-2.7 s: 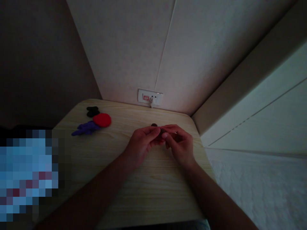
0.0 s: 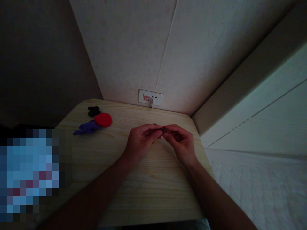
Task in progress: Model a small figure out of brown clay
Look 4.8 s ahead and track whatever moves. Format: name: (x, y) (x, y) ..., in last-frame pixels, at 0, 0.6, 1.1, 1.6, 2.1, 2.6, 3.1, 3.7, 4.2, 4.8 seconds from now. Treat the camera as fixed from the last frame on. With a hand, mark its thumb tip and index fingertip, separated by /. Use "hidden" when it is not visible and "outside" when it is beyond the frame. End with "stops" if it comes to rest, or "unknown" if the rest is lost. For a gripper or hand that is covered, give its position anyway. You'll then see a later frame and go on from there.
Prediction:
brown clay figure: (154, 133) (154, 133) (154, 133) (154, 133) (154, 133) (154, 133) (154, 133) (153, 131) (143, 117) (147, 119)
small oval brown clay piece: (164, 130) (162, 131) (163, 131) (163, 132) (163, 133) (165, 130) (170, 132) (165, 132) (163, 129) (160, 131)
left hand: (165, 132)/(163, 128) (163, 131)/(162, 128) (163, 133)/(163, 130) (166, 134)/(166, 130) (168, 139)/(160, 131) (165, 133)/(161, 130) (144, 124)/(145, 121) (154, 132)/(151, 130) (145, 117)/(141, 116) (148, 119)/(146, 118)
right hand: (163, 135)/(165, 128) (162, 135)/(163, 129) (164, 133)/(163, 128) (166, 131)/(167, 129) (166, 131)/(165, 130) (166, 131)/(165, 127) (170, 125)/(169, 127) (164, 126)/(164, 127) (165, 129)/(163, 124) (159, 135)/(162, 131)

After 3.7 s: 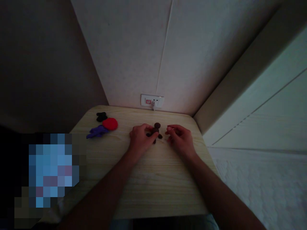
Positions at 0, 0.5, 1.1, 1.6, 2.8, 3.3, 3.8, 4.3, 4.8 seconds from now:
brown clay figure: (156, 132) (145, 119) (149, 121) (150, 121) (162, 131) stops
left hand: (157, 133)/(154, 131) (148, 119)/(144, 119) (150, 121)/(149, 120) (152, 121)/(150, 121) (160, 129)/(163, 126) stops
right hand: (166, 127)/(166, 128) (167, 130)/(165, 125) (161, 135)/(164, 131) (161, 136)/(165, 132) (170, 134)/(168, 132) (168, 137)/(166, 135) (169, 136)/(166, 134) (170, 136)/(166, 134) (170, 136)/(169, 134)

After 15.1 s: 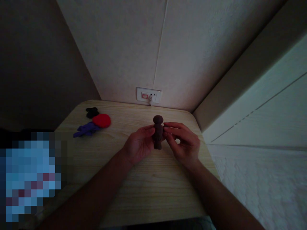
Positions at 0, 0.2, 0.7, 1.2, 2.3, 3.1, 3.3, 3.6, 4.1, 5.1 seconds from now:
right hand: (165, 134)/(162, 131) (167, 134)/(167, 129) (167, 134)/(166, 128) (166, 134)/(165, 129) (165, 134)/(166, 128) (167, 134)/(169, 127) (166, 134)/(168, 126) (166, 133)/(168, 129) (166, 133)/(168, 131) (165, 134)/(164, 130)

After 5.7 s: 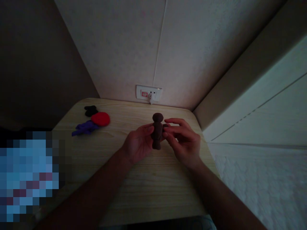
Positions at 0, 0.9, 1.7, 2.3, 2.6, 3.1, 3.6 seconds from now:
brown clay figure: (157, 131) (158, 131) (159, 132) (152, 119) (148, 117) (149, 118) (151, 119)
left hand: (156, 127)/(160, 126) (158, 127)/(163, 125) (159, 128)/(163, 127) (150, 116)/(150, 115) (146, 114)/(146, 113) (149, 116)/(147, 116) (153, 120)/(155, 117)
right hand: (164, 134)/(163, 130) (165, 133)/(166, 130) (166, 133)/(171, 121) (167, 133)/(172, 125) (165, 135)/(168, 125) stops

